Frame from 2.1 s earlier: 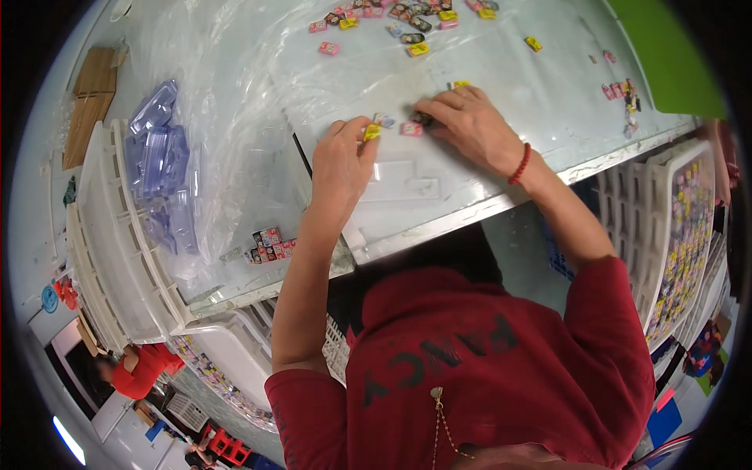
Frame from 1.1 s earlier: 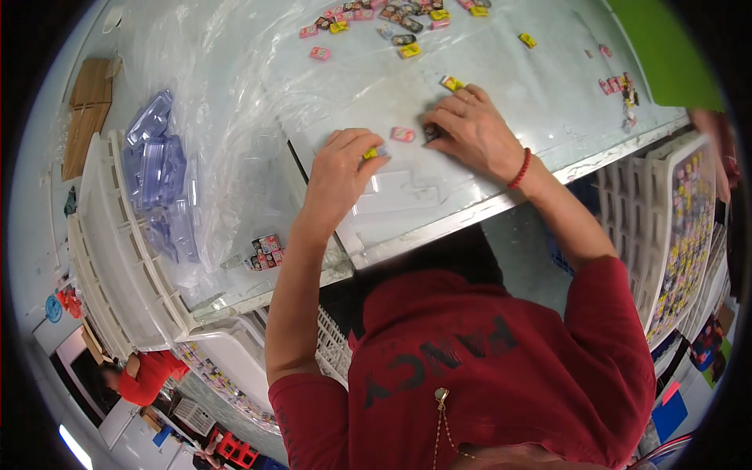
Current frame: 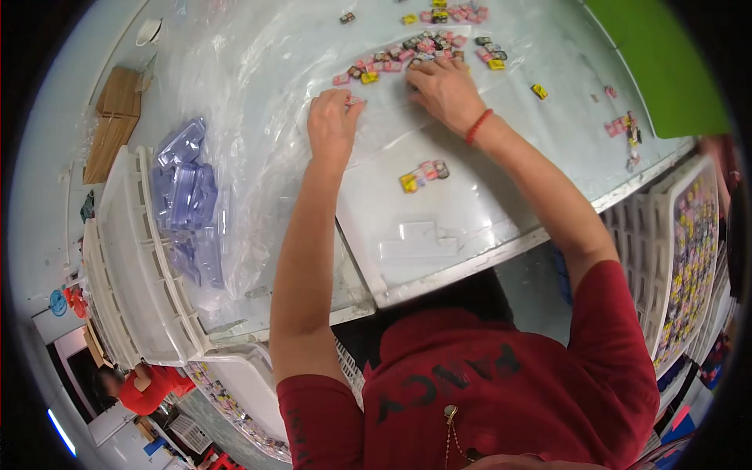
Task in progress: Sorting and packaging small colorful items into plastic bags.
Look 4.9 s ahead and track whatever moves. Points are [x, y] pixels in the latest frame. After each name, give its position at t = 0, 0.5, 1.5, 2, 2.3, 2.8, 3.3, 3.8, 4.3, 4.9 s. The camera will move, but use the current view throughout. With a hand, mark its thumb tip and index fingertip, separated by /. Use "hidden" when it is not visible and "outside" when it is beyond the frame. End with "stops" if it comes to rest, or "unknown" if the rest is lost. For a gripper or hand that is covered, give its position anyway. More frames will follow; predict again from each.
small pale blue eraser: [419, 177] [419, 177] [419, 177] [420, 174] [428, 176] [421, 179] [425, 182] [416, 190] [396, 261] [398, 249]
small pink eraser: [429, 172] [429, 172] [429, 172] [429, 172] [429, 172] [429, 172] [441, 184] [426, 202] [401, 273] [404, 260]
small black eraser: [441, 169] [441, 169] [441, 169] [441, 169] [444, 172] [444, 175] [449, 177] [438, 187] [416, 259] [418, 250]
small pink eraser: [350, 102] [364, 126] [394, 185] [396, 186] [397, 186] [398, 188] [401, 189] hidden hidden hidden
small pale blue eraser: [410, 86] [410, 86] [410, 86] [461, 168] [456, 170] [456, 174] hidden hidden hidden hidden
left hand: [359, 104]/[347, 93] [374, 148]/[364, 134] [398, 194]/[392, 173] [422, 191]/[424, 153] [434, 194]/[439, 155] [414, 195]/[410, 159] [418, 197]/[417, 165] [408, 195]/[410, 175] [393, 259]/[396, 242] [393, 247]/[394, 234]
right hand: [413, 93]/[412, 82] [436, 118]/[425, 103] [481, 147]/[470, 134] [476, 181]/[472, 155] [467, 183]/[463, 150] [455, 183]/[446, 152] [454, 183]/[443, 159] [447, 186]/[437, 165] [433, 252]/[421, 233] [435, 244]/[429, 226]

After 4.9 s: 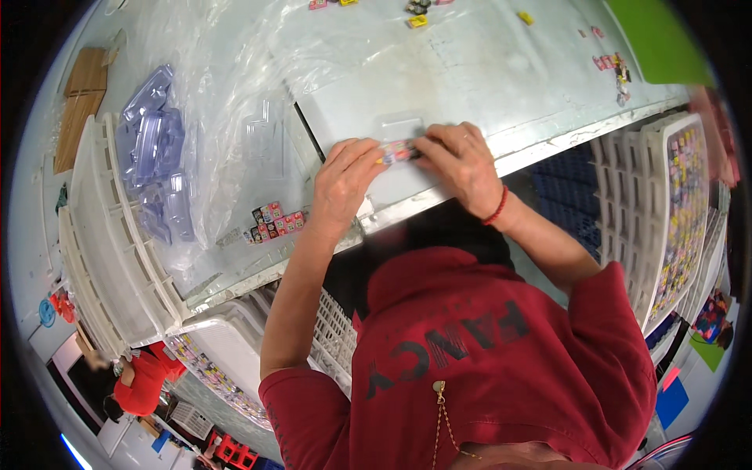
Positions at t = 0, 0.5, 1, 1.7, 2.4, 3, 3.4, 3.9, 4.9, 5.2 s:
small yellow eraser: [417, 21] [417, 21] [417, 21] [417, 21] [417, 21] [417, 21] [417, 21] [417, 21] [412, 31] [407, 34]
left hand: [379, 169]/[380, 153] [380, 164]/[382, 151] [378, 159]/[383, 136] [367, 168]/[360, 157] [357, 170]/[358, 157] [375, 170]/[374, 158] [377, 177]/[373, 160] [431, 197]/[415, 139] [420, 62]/[410, 37] [410, 43]/[404, 25]
right hand: [426, 162]/[419, 140] [431, 171]/[426, 144] [433, 174]/[430, 144] [437, 176]/[432, 149] [439, 175]/[439, 144] [436, 177]/[441, 141] [430, 192]/[436, 141] [428, 200]/[430, 142] [462, 39]/[462, 24] [453, 45]/[455, 34]

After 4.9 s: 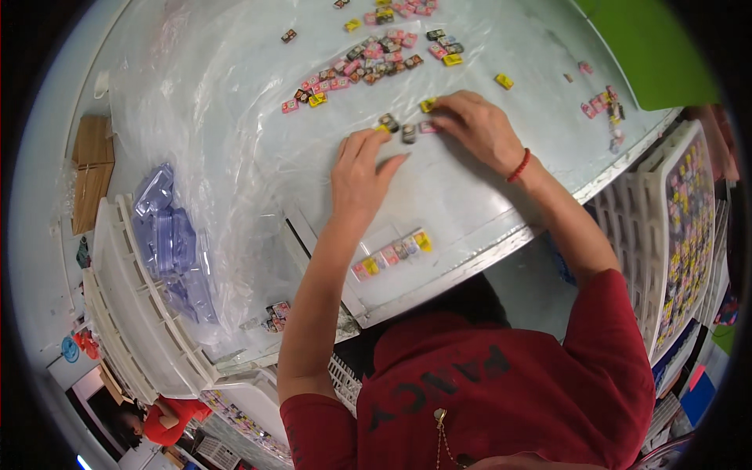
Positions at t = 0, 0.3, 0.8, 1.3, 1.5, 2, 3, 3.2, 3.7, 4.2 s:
small yellow eraser: [382, 129] [379, 130] [370, 137] [376, 143] [386, 134] [401, 139] hidden hidden [371, 232] [371, 232]
small black eraser: [409, 134] [409, 134] [409, 134] [407, 130] [407, 131] [413, 135] hidden hidden [381, 234] [381, 234]
small pink eraser: [428, 127] [421, 128] [418, 123] [418, 127] [423, 128] [427, 130] hidden hidden [388, 242] [388, 242]
left hand: [396, 158]/[382, 134] [384, 135]/[376, 117] [370, 144]/[370, 124] [381, 151]/[375, 130] [398, 146]/[389, 125] [410, 148]/[404, 123] [381, 246]/[376, 233] [385, 248]/[378, 235] [361, 269]/[336, 248] [343, 265]/[339, 256]
right hand: [436, 123]/[434, 104] [428, 131]/[429, 119] [430, 133]/[427, 116] [426, 135]/[420, 118] [439, 122]/[434, 102] [439, 122]/[433, 106] [400, 234]/[390, 226] [406, 238]/[394, 230] [433, 219]/[425, 200] [433, 242]/[422, 219]

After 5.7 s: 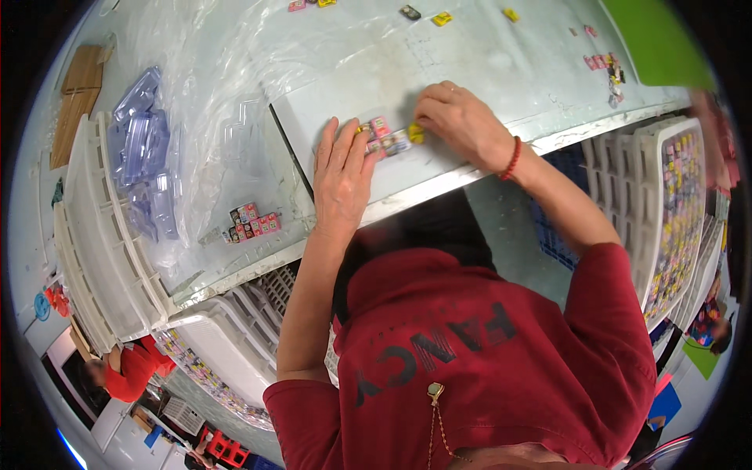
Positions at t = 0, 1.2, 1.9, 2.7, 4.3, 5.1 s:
clear plastic blister tray: [383, 140] [376, 147] [227, 244] [225, 200] stops
clear plastic blister tray: [243, 141] [243, 141] [243, 141] [245, 134] [386, 132] [386, 132]
small yellow eraser: hidden [359, 161] [237, 229] [235, 232] hidden hidden
small pale blue eraser: hidden [371, 156] [242, 231] hidden hidden hidden
small pink eraser: hidden [383, 150] [255, 225] hidden hidden hidden
small black eraser: [389, 145] [394, 144] [265, 221] hidden hidden hidden
small pink eraser: hidden [346, 168] [227, 234] [226, 235] hidden hidden
small pale blue eraser: [402, 140] [405, 137] [273, 219] hidden hidden hidden
small yellow eraser: [416, 134] [417, 132] [284, 214] hidden hidden hidden
small yellow eraser: [361, 129] [360, 137] [242, 207] [239, 215] hidden hidden
small black eraser: hidden [372, 132] [255, 201] hidden hidden hidden
small pink eraser: [380, 126] [383, 125] [252, 207] hidden hidden hidden
row of colorful erasers: hidden hidden hidden hidden [327, 14] [341, 31]
left hand: [373, 155]/[366, 133] [323, 157]/[317, 147] [220, 218]/[215, 202] [271, 148]/[261, 152] [313, 32]/[315, 8] [334, 42]/[324, 26]
right hand: [426, 124]/[421, 119] [423, 115]/[423, 100] [295, 196]/[298, 192] [336, 161]/[335, 154] [338, 14]/outside [368, 24]/[353, 14]

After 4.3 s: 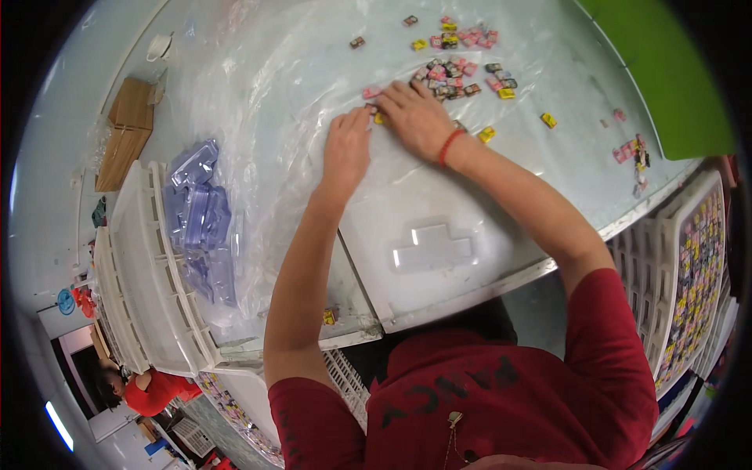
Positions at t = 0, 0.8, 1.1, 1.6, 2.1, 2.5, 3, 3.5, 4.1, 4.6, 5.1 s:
row of colorful erasers: [378, 116] [393, 141] [398, 145] [405, 145] [407, 136] [402, 134] stops
left hand: [366, 133]/[367, 109] [386, 148]/[377, 131] [387, 144]/[383, 126] [408, 164]/[394, 141] [414, 149]/[400, 125] [402, 155]/[388, 128] [397, 154]/[382, 124] [423, 170]/[414, 152] [418, 174]/[418, 160] [388, 166]/[370, 142] [392, 154]/[385, 136]
right hand: [389, 116]/[380, 96] [418, 135]/[404, 125] [407, 132]/[390, 121] [423, 134]/[405, 112] [411, 119]/[404, 108] [422, 122]/[410, 107] [428, 144]/[421, 126] [441, 141]/[439, 133] [441, 131]/[436, 120] [427, 125]/[413, 105] [413, 133]/[400, 122]

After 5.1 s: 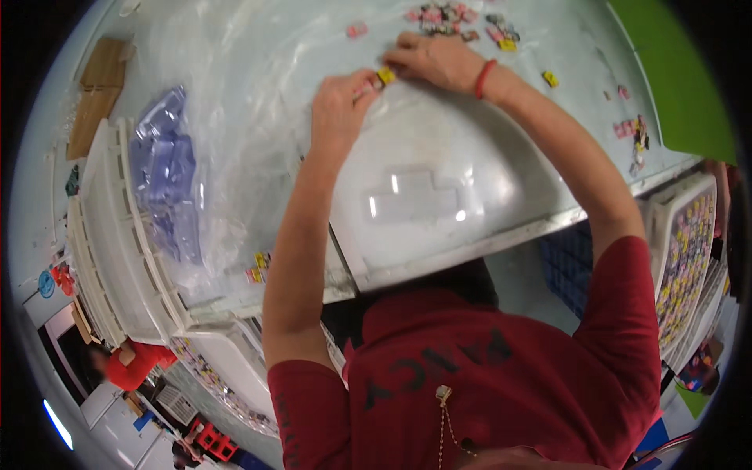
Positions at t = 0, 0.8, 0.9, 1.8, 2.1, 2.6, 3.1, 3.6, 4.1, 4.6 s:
clear plastic blister tray: [414, 197] [414, 197] [414, 197] [412, 192] [415, 191] [416, 181] [411, 176] [412, 176] [410, 198] [410, 198]
row of colorful erasers: [384, 76] [413, 206] stops
left hand: [376, 98]/[370, 79] [393, 215]/[399, 201] [393, 211]/[395, 201] [373, 215]/[380, 195] [357, 216]/[358, 206] [440, 227]/[439, 200] [432, 215]/[440, 194] [429, 218]/[440, 195] [442, 90]/[448, 68] [449, 93]/[447, 69]
right hand: [401, 78]/[387, 65] [434, 211]/[427, 190] [435, 211]/[428, 193] [447, 204]/[443, 185] [431, 237]/[427, 214] [452, 220]/[446, 206] [459, 193]/[462, 179] [458, 202]/[459, 189] [481, 96]/[483, 82] [483, 97]/[486, 78]

